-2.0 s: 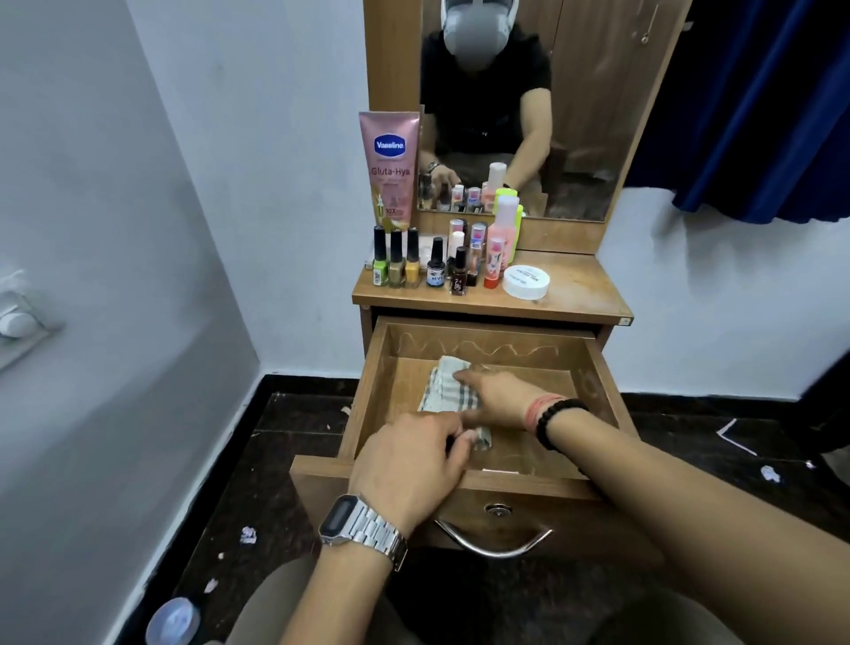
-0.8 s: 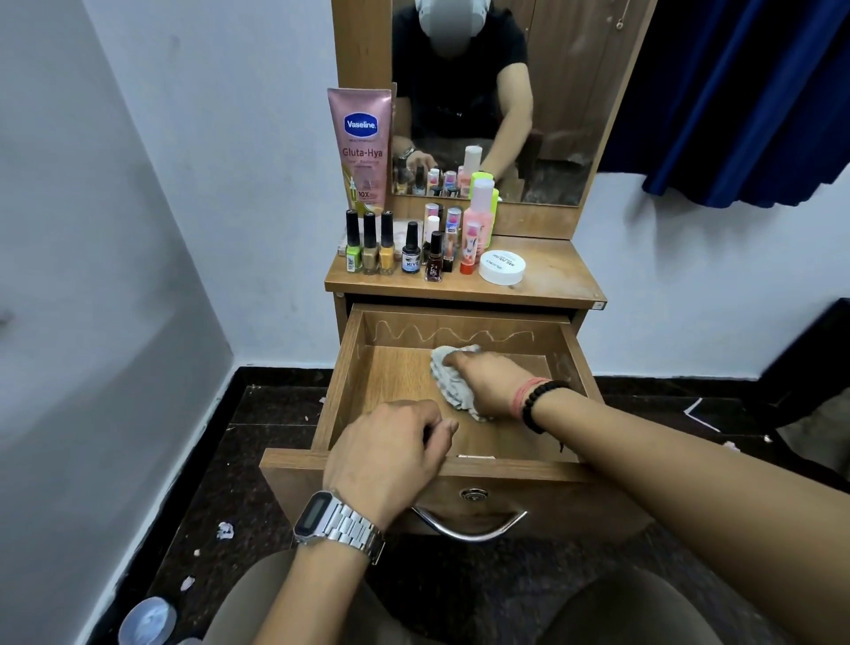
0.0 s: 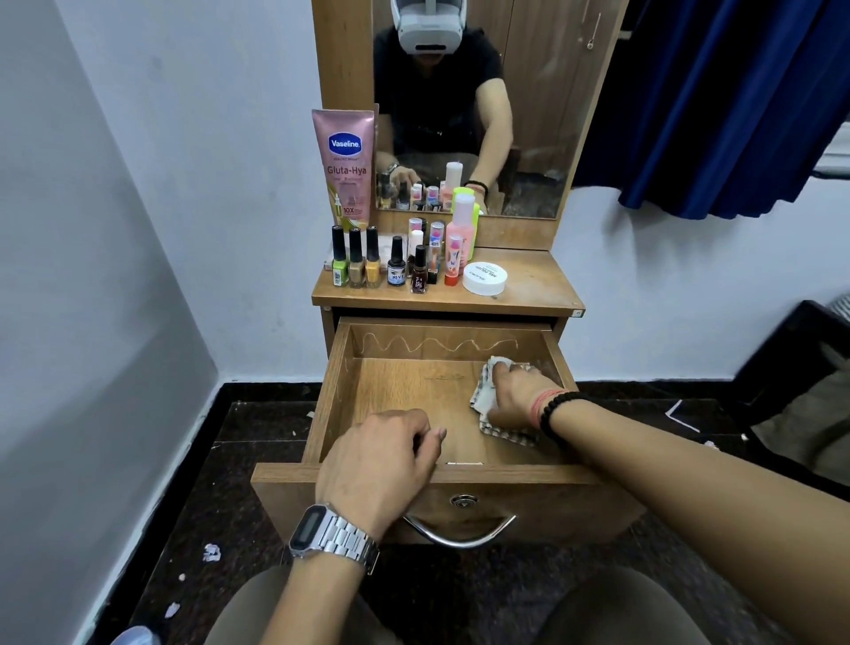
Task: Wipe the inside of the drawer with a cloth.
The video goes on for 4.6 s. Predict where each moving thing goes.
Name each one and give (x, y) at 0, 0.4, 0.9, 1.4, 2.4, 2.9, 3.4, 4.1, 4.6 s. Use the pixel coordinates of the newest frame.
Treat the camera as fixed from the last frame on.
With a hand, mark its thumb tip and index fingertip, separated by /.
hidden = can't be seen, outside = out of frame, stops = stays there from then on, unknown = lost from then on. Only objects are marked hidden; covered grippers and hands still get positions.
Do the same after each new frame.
checkered cloth: (494, 398) (487, 394) (468, 345) (414, 341) (398, 362) (414, 370) (374, 351) (392, 366) (377, 376)
right hand: (491, 411)/(501, 371) (491, 378)/(509, 367) (472, 349)/(479, 344) (422, 352)/(424, 341) (415, 366)/(402, 363) (438, 375)/(420, 366) (382, 352)/(373, 346) (401, 342)/(387, 335) (397, 387)/(389, 357)

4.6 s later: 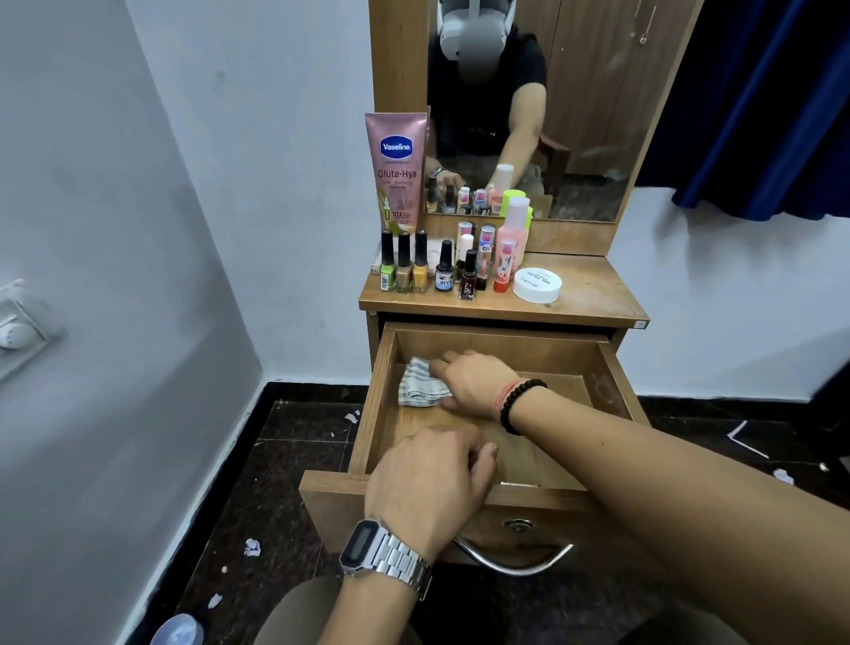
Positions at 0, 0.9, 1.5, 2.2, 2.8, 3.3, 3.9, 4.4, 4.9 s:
checkered cloth: (421, 383) (399, 395) (391, 401) (402, 374) (450, 371) (505, 354) (510, 391) (461, 440) (507, 465)
left hand: (499, 441)/(464, 461) (489, 429)/(466, 455) (438, 395)/(429, 444) (421, 387)/(423, 428) (477, 419)/(415, 343) (480, 333)/(492, 319) (504, 379)/(516, 366) (436, 456)/(429, 424) (501, 478)/(502, 478)
right hand: (442, 396)/(434, 364) (447, 421)/(419, 423) (428, 442)/(439, 467) (397, 401)/(389, 391) (456, 387)/(443, 363) (547, 389)/(529, 361) (567, 378)/(546, 371) (558, 393)/(558, 369) (582, 372)/(575, 369)

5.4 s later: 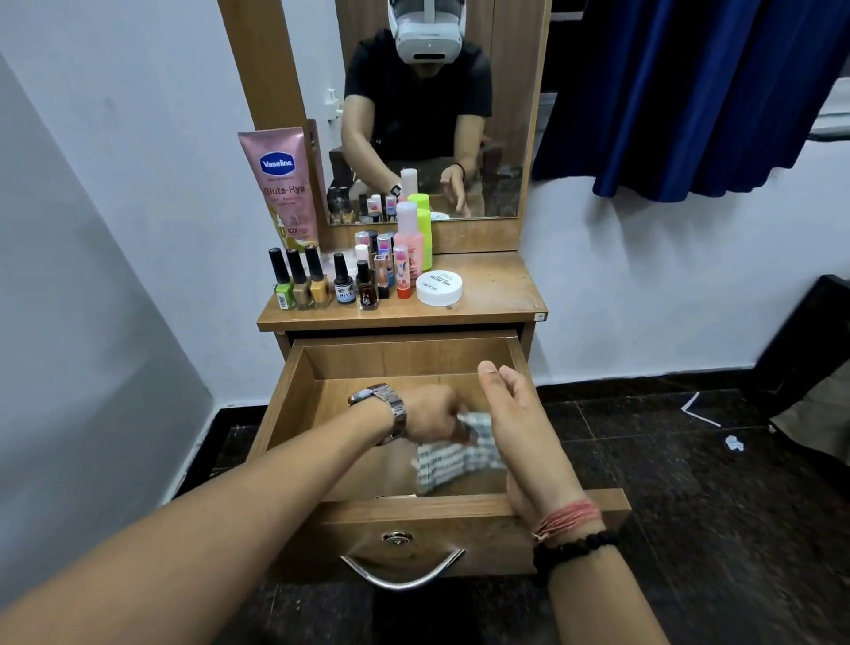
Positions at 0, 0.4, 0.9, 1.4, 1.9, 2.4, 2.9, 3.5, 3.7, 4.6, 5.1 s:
checkered cloth: (460, 453) (477, 393) (500, 404) (516, 455) (492, 465) (478, 418) (489, 415) (488, 440) (471, 471) (481, 474) (484, 478)
left hand: (475, 434)/(459, 440) (479, 371)/(474, 381) (496, 395)/(507, 395) (519, 445)/(520, 453) (526, 418)/(510, 432) (468, 402)/(486, 405) (504, 384)/(495, 375) (467, 458)/(481, 444) (432, 472)/(476, 479) (504, 484)/(507, 458) (503, 474)/(495, 466)
right hand: (479, 359)/(488, 360) (517, 360)/(505, 352) (585, 358)/(580, 343) (573, 358)/(570, 346) (570, 362)/(568, 347) (572, 363)/(568, 346) (551, 365)/(557, 345) (510, 376)/(520, 348) (503, 379)/(510, 355) (531, 382)/(530, 352) (530, 384)/(528, 359)

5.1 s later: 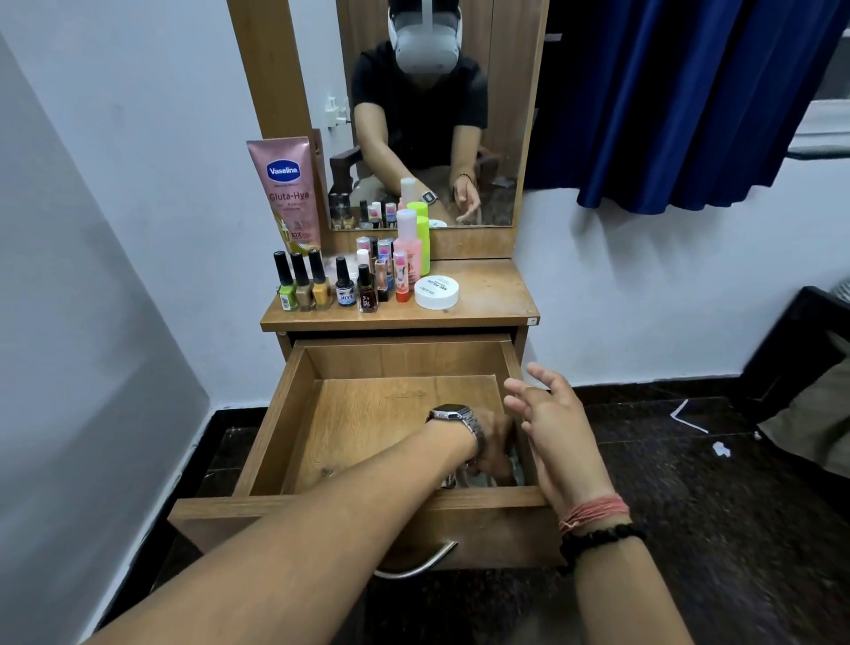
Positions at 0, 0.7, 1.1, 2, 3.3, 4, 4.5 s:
checkered cloth: (478, 475) (486, 401) (464, 439) (482, 460) (453, 413) (467, 414) (440, 383)
left hand: (496, 471)/(488, 464) (490, 395)/(491, 382) (481, 422)/(491, 399) (510, 463)/(505, 417) (460, 390)/(454, 384) (401, 444)/(392, 450) (397, 444)/(392, 457)
right hand: (522, 383)/(521, 359) (519, 380)/(518, 359) (517, 383)/(511, 364) (522, 377)/(517, 361) (507, 378)/(500, 366) (477, 433)/(453, 418) (456, 376)/(453, 369)

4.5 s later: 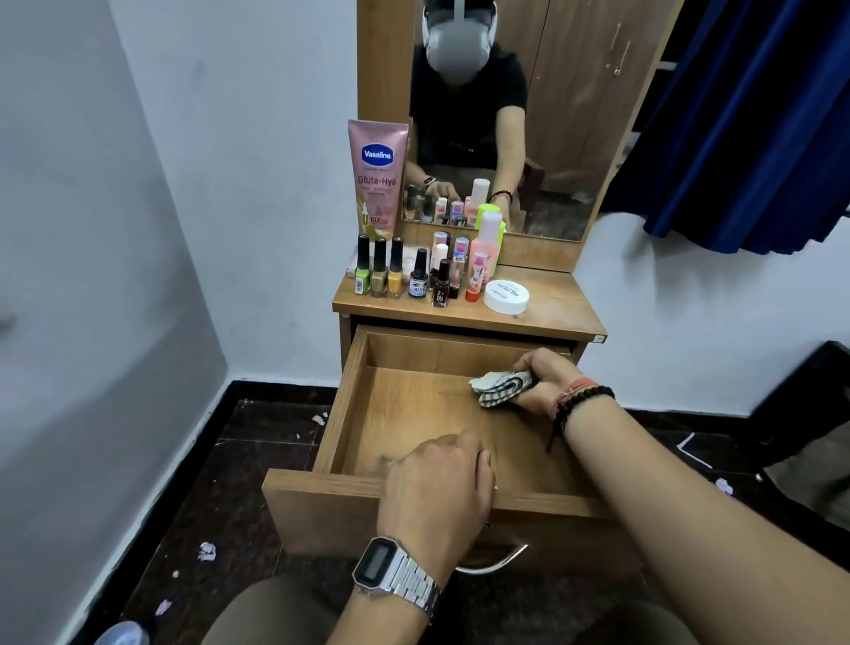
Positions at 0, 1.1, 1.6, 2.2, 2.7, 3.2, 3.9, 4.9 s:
checkered cloth: (501, 387) (376, 402) (353, 457) (409, 370) (377, 419) (377, 436) (364, 384) (581, 468)
left hand: (492, 444)/(480, 455) (462, 416)/(460, 426) (456, 436)/(455, 448) (461, 455)/(459, 464) (463, 442)/(452, 463) (462, 442)/(452, 460) (404, 435)/(404, 441) (417, 443)/(408, 445)
right hand: (523, 383)/(512, 375) (413, 406)/(411, 400) (450, 447)/(452, 467) (426, 393)/(410, 386) (435, 428)/(422, 412) (422, 425)/(406, 429) (357, 396)/(352, 393) (582, 465)/(583, 467)

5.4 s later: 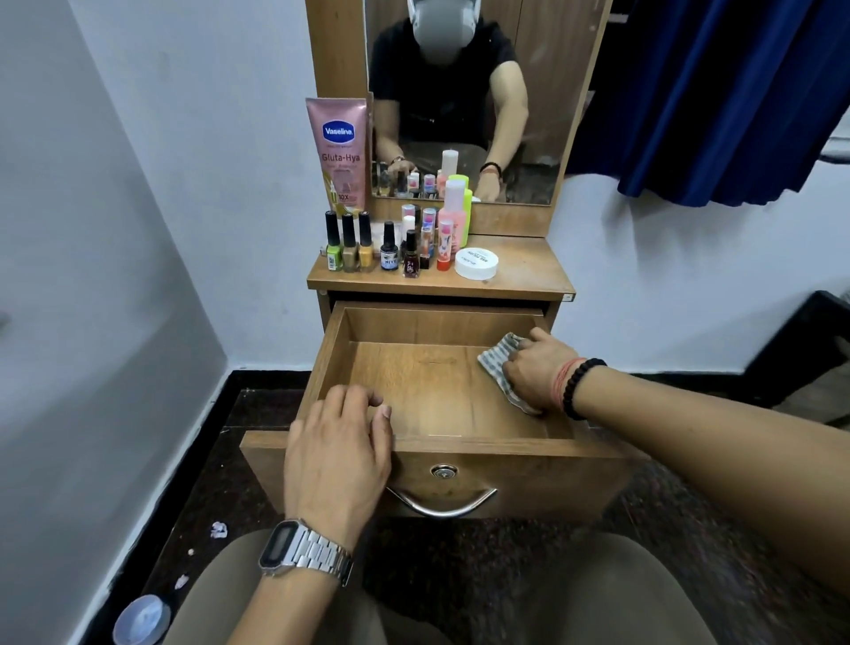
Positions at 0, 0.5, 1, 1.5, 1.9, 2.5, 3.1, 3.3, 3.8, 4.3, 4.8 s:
checkered cloth: (506, 370) (471, 359) (358, 355) (406, 423) (405, 362) (415, 376) (381, 337) (466, 341) (519, 423) (529, 359) (537, 383)
left hand: (382, 406)/(379, 407) (382, 405)/(380, 415) (380, 405)/(378, 423) (380, 408)/(379, 419) (378, 406)/(378, 428) (377, 408)/(377, 430) (374, 407)/(374, 433) (376, 405)/(376, 429) (375, 414)/(373, 443) (391, 404)/(396, 418) (544, 376)/(543, 364)
right hand: (509, 384)/(516, 372) (486, 355)/(476, 346) (363, 349)/(354, 333) (388, 425)/(377, 412) (412, 360)/(400, 352) (428, 375)/(414, 374) (400, 347)/(390, 339) (473, 342)/(471, 335) (527, 423)/(544, 421) (548, 358)/(524, 357) (567, 385)/(533, 349)

